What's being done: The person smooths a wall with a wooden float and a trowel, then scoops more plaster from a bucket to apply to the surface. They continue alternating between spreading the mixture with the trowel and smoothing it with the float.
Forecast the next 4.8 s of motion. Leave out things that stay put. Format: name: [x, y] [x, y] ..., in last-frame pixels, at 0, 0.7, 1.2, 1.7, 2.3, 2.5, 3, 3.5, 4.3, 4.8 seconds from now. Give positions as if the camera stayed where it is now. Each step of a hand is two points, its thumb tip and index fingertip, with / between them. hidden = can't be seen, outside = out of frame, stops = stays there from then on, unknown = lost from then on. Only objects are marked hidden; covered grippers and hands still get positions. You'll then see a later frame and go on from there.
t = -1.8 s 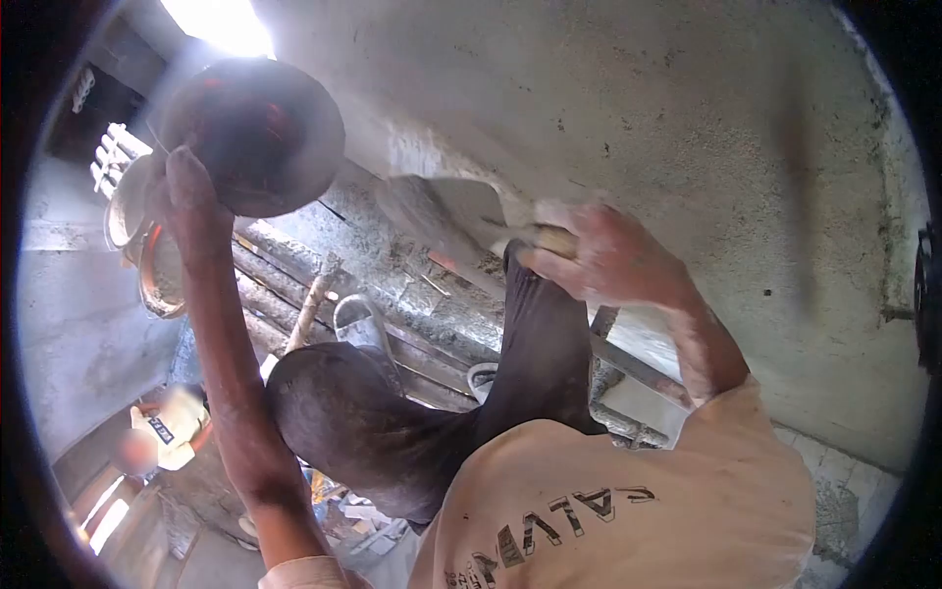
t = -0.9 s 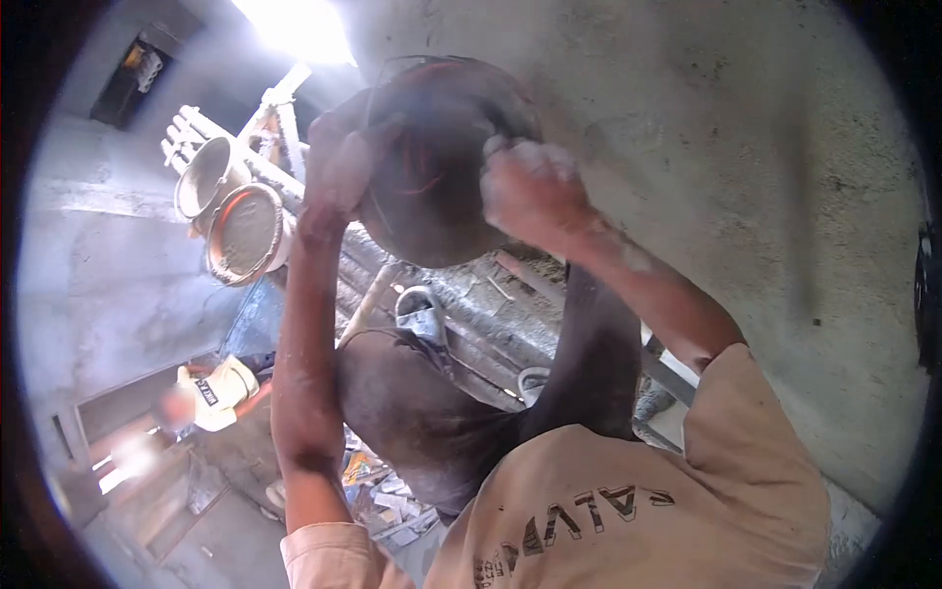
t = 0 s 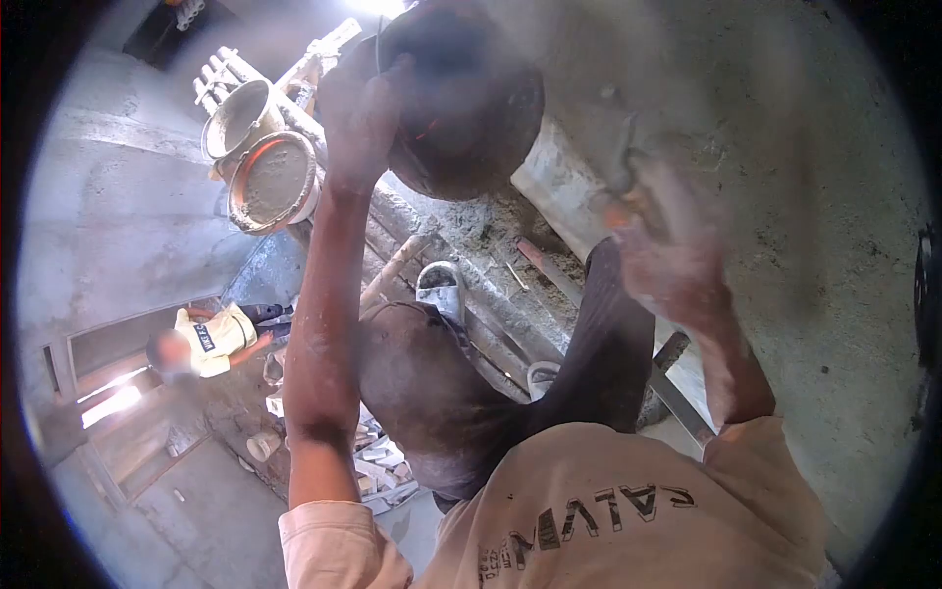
dark plaster bucket with wire handle: [456, 100] [506, 134] [361, 172] [331, 299] [332, 284] [302, 349] [347, 378] [307, 334] [274, 342] [294, 354]
metal trowel with wooden handle: [626, 159] [491, 187] [470, 115] [555, 91] [428, 212] [514, 220] [513, 232] [517, 235] [368, 202] [297, 173]
left hand: [398, 62]/[414, 53] [462, 86]/[474, 59] [303, 176]/[300, 156] [295, 327]/[286, 316] [300, 309]/[294, 305] [293, 384]/[288, 397] [348, 397]/[351, 397] [303, 358]/[304, 350] [263, 351]/[266, 348] [305, 326]/[306, 324]
right hand: [584, 212]/[590, 183] [503, 204]/[518, 204] [521, 150]/[536, 114] [549, 90]/[554, 104] [419, 232]/[432, 230] [492, 227]/[503, 235] [504, 244]/[510, 248] [507, 249]/[517, 245] [336, 198]/[339, 212] [399, 171]/[397, 185]

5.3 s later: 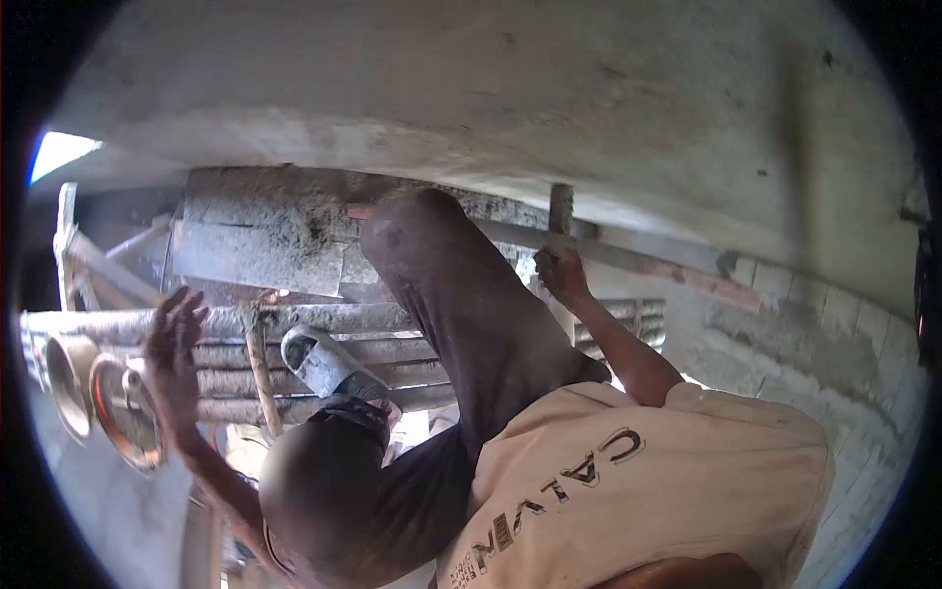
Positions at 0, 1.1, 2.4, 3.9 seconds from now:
long wooden float: [553, 299] [529, 243] hidden [211, 172]
left hand: [182, 318]/[186, 291] [271, 298]/[281, 302] [156, 576]/[146, 581] [168, 182]/[189, 169]
right hand: [538, 256]/[539, 257] [562, 292]/[571, 272] unknown

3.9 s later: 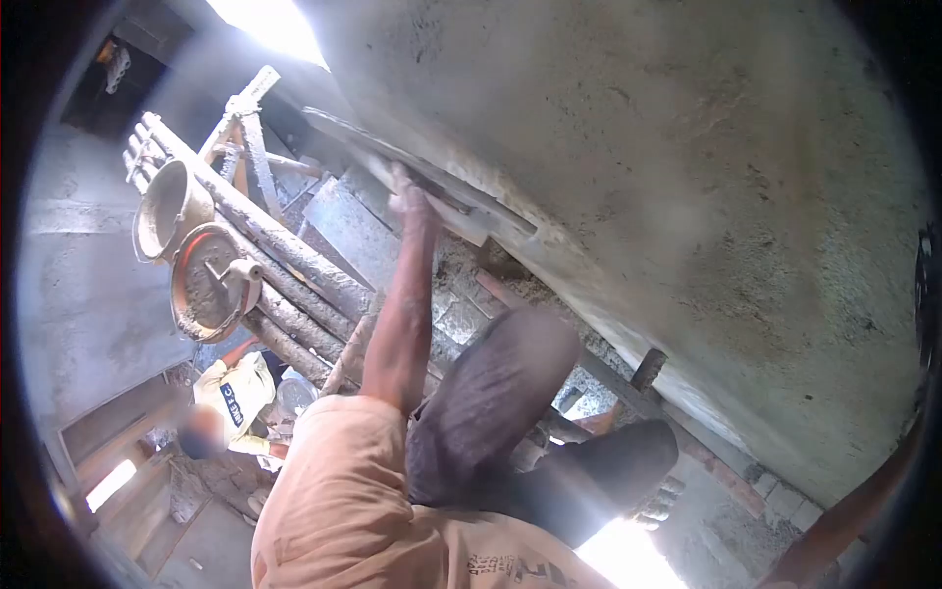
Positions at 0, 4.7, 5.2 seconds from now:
long wooden float: [424, 180] hidden [546, 6]

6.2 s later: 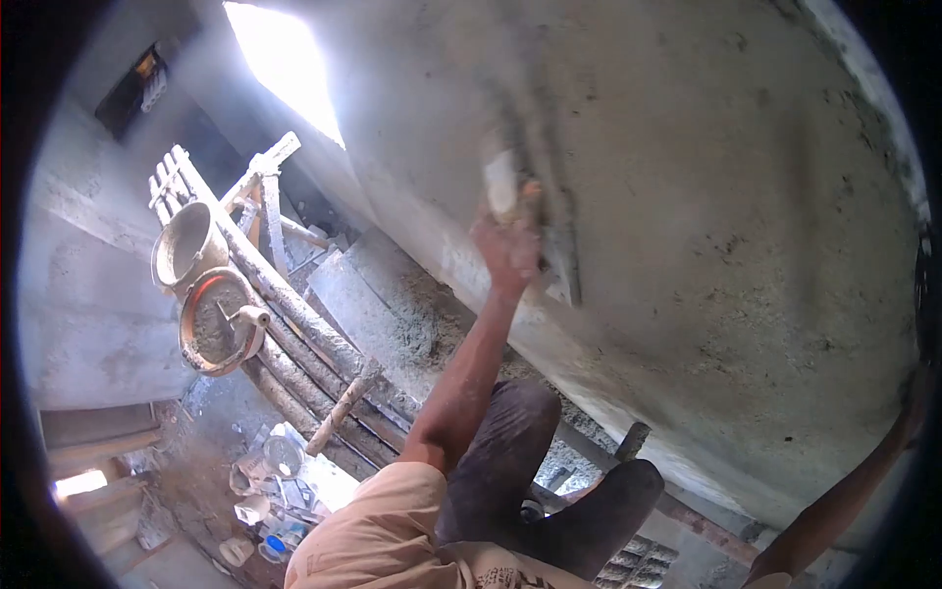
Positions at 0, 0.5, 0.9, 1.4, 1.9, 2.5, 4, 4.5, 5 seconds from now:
long wooden float: [527, 177] [418, 169] [446, 163] [438, 196] [424, 146] [479, 219] [697, 331] [676, 321] [653, 311]
left hand: [526, 184]/[508, 187] [386, 127]/[401, 135] [429, 130]/[433, 141] [409, 162]/[424, 170] [405, 124]/[411, 130] [474, 201]/[484, 213] [684, 364]/[676, 334] unknown

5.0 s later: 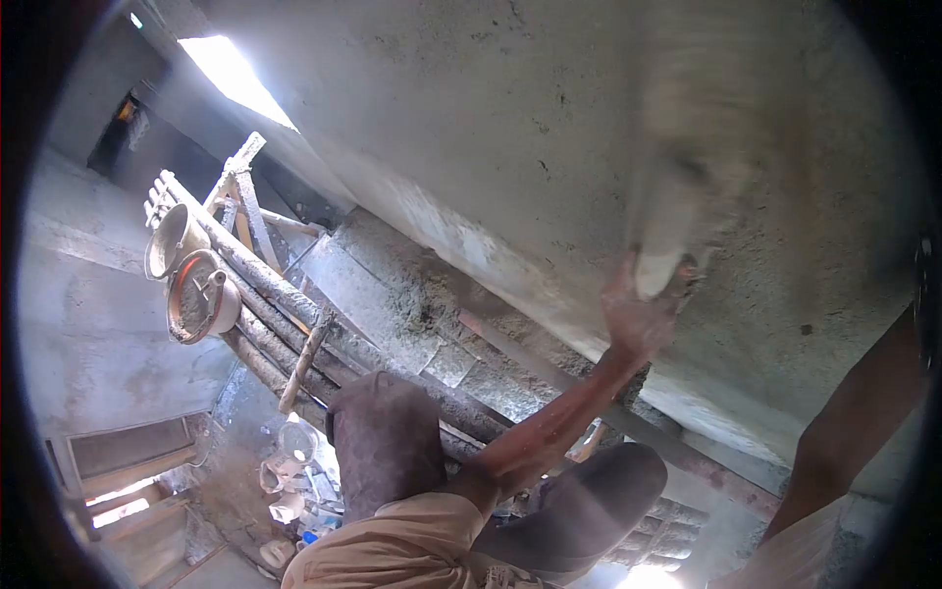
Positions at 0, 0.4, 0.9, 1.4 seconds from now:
long wooden float: [531, 159] [500, 154] [523, 111] [562, 165]

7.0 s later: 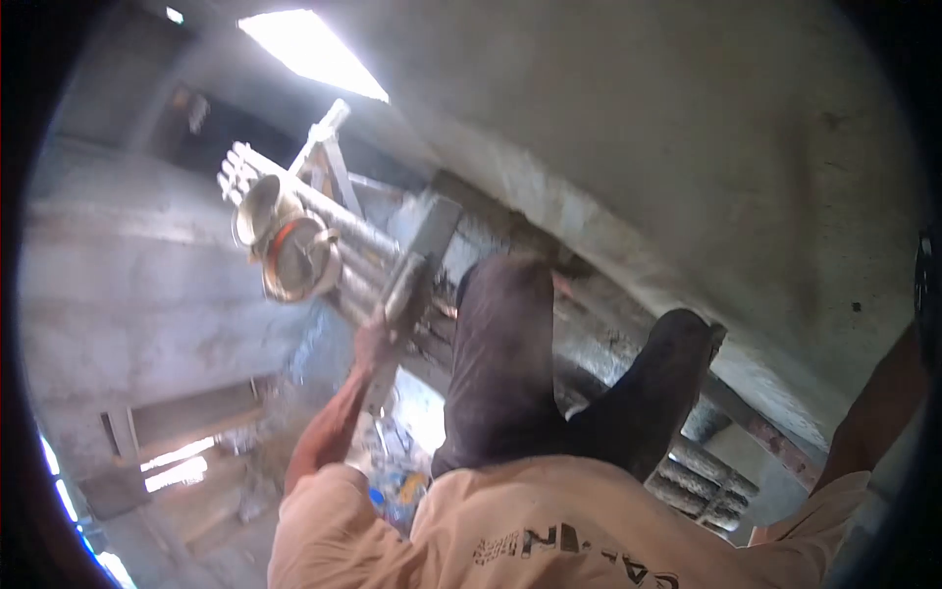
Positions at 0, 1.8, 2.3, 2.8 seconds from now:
long wooden float: [408, 292] hidden [668, 427] hidden

